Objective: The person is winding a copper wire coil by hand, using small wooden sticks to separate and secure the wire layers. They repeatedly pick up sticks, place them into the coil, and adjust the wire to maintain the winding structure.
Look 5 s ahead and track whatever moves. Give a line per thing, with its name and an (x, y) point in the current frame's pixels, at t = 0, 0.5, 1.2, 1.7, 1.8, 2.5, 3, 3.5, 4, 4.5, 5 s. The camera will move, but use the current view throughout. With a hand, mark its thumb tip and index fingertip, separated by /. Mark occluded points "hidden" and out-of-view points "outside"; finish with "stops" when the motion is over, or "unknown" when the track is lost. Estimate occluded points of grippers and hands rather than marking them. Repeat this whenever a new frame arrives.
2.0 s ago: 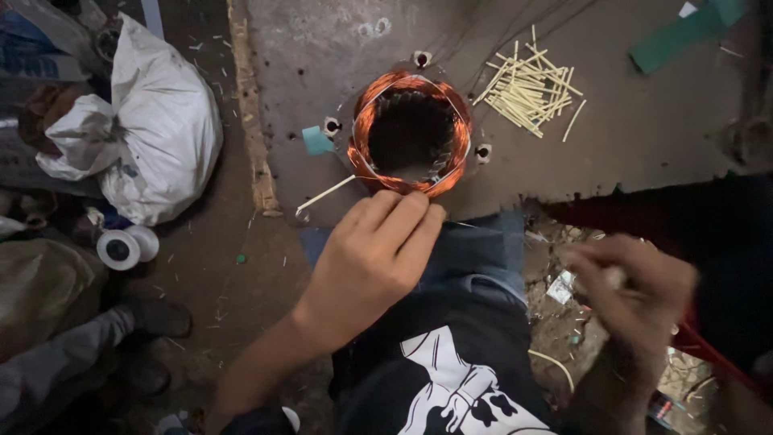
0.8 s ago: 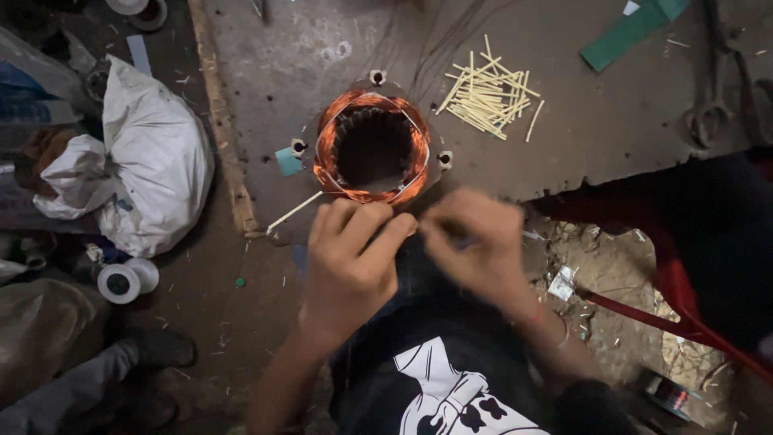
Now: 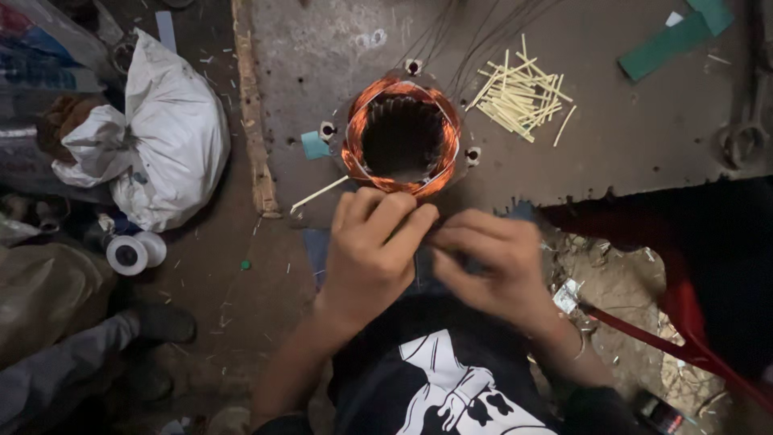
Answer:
left hand: (419, 228)/(430, 206) (416, 230)/(436, 200) (432, 235)/(435, 216) (430, 241)/(437, 216) (430, 238)/(436, 219) (432, 235)/(438, 211) (430, 234)/(440, 211) (431, 228)/(431, 205) (365, 225)/(349, 223) (357, 235)/(341, 226) (381, 208)/(393, 186)
right hand: (445, 238)/(448, 230) (614, 224)/(621, 222) (443, 246)/(449, 238) (442, 259)/(448, 247) (462, 219)/(467, 213) (463, 228)/(470, 224) (466, 235)/(466, 227) (638, 89)/(649, 83) (433, 215)/(443, 213) (474, 208)/(470, 235) (426, 204)/(446, 195)

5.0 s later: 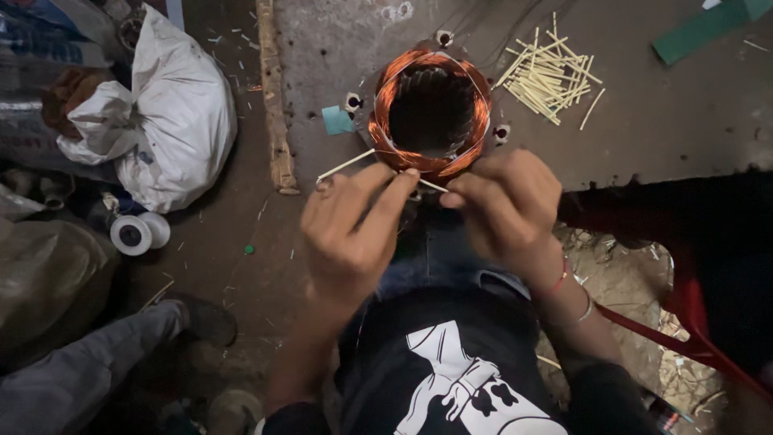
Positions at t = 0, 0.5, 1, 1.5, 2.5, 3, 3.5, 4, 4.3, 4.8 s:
thin pale yellow stick (sleeve): (426, 182) (450, 187) (463, 177) (456, 176) (442, 177) (438, 182) (440, 182) (438, 180) (442, 174) (450, 177)
left hand: (393, 192)/(407, 169) (429, 188)/(426, 177) (463, 188)/(448, 173) (442, 182)/(436, 153) (446, 191)/(428, 165) (442, 193)/(425, 171) (447, 188)/(431, 168) (447, 182)/(430, 164) (421, 196)/(425, 160) (419, 196)/(425, 166)
right hand: (438, 190)/(460, 181) (512, 179)/(518, 168) (493, 167)/(487, 159) (487, 172)/(477, 165) (470, 172)/(480, 168) (461, 182)/(464, 157) (477, 165)/(459, 156) (480, 168)/(465, 157) (476, 152)/(461, 154) (485, 146)/(464, 155)

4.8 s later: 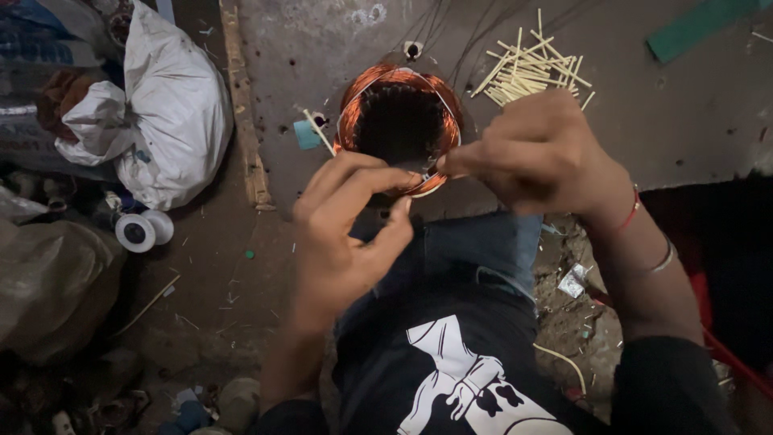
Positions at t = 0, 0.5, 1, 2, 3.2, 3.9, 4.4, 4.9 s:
thin pale yellow stick (sleeve): hidden hidden hidden (527, 239) (508, 245) (517, 263) (478, 257) (437, 251)
left hand: (401, 206)/(405, 177) (423, 197)/(412, 173) (397, 256)/(404, 246) (441, 256)/(436, 236) (459, 261)/(456, 247) (452, 279)/(452, 255) (455, 281)/(455, 271) (467, 285)/(466, 298)
right hand: (470, 153)/(446, 163) (473, 164)/(452, 170) (612, 137)/(615, 137) (526, 246)/(521, 237) (508, 245)/(506, 246) (518, 268)/(510, 261) (485, 292)/(485, 275) (470, 418)/(502, 414)

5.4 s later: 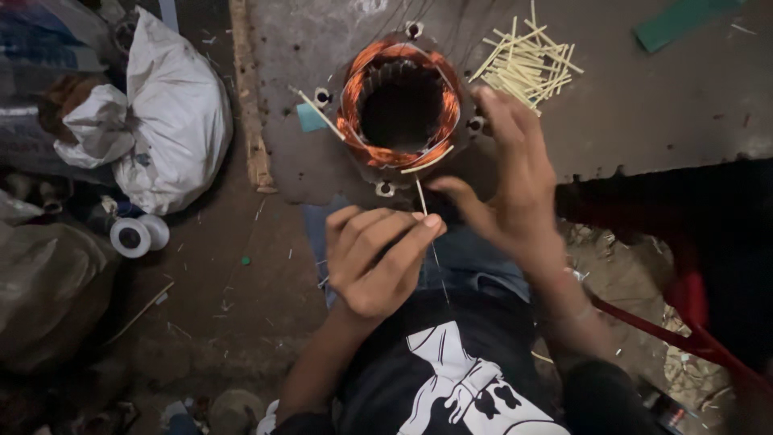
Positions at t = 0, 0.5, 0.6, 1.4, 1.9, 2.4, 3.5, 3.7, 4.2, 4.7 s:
stator with copper wire coil: (400, 105) (407, 118) (407, 121) (400, 120) (401, 119) (407, 117) stops
left hand: (442, 224)/(434, 220) (448, 224)/(442, 208) (452, 217)/(447, 200) (454, 199)/(479, 184) (448, 193)/(457, 186) (443, 206)/(448, 192) (446, 193)/(458, 186) (448, 192)/(461, 180) (457, 192)/(464, 177) (459, 191)/(464, 176)
right hand: (430, 184)/(492, 99) (477, 149)/(501, 123) (497, 141)/(508, 137) (502, 278)/(515, 275) (503, 218)/(524, 199) (479, 202)/(493, 203) (488, 213)/(496, 209) (488, 211)/(496, 209) (472, 218)/(483, 207) (470, 219)/(483, 208)

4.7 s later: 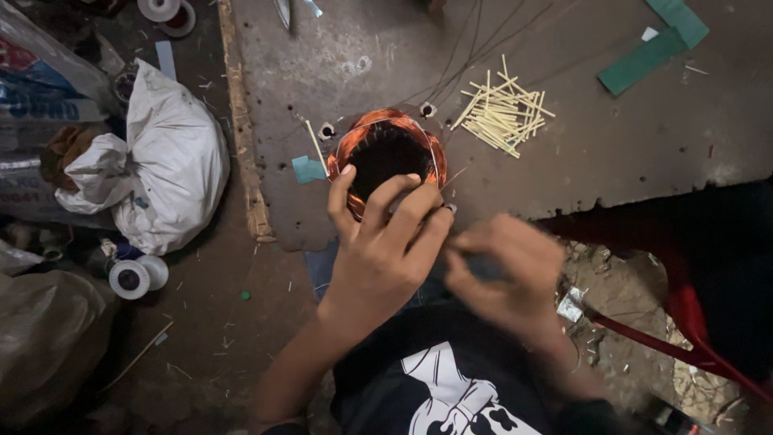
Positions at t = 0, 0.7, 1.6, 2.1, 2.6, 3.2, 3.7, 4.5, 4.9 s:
right hand: (452, 250)/(462, 239) (452, 241)/(458, 226) (467, 220)/(471, 214) (468, 217)/(472, 210) (466, 221)/(472, 208) (635, 240)/(635, 225) (473, 237)/(481, 227) (467, 230)/(471, 222) (473, 246)/(475, 236)

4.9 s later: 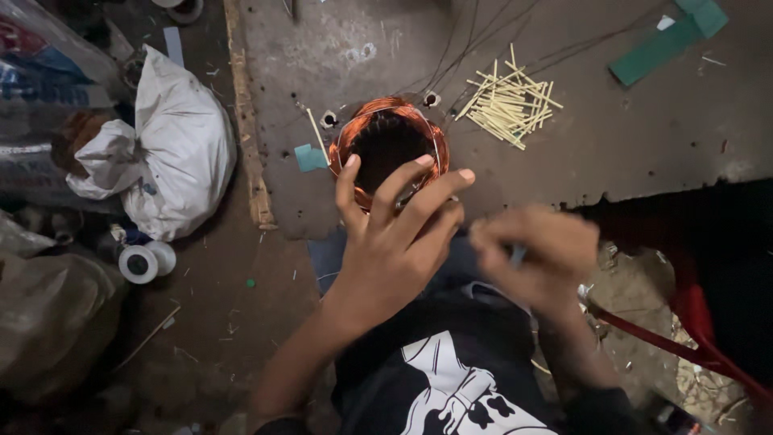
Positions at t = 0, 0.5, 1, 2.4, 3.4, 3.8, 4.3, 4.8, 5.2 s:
left hand: (454, 222)/(451, 213) (451, 225)/(449, 219) (452, 224)/(449, 218) (437, 216)/(437, 211) (407, 217)/(402, 218) (405, 216)/(406, 214) (413, 226)/(404, 224) (411, 232)/(401, 234) (401, 229)/(388, 224)
right hand: (474, 239)/(476, 229) (473, 244)/(476, 239) (494, 244)/(505, 237) (512, 198)/(481, 210) (455, 193)/(458, 188) (495, 192)/(494, 187) (482, 206)/(483, 197) (483, 203)/(484, 195) (479, 198)/(481, 191)

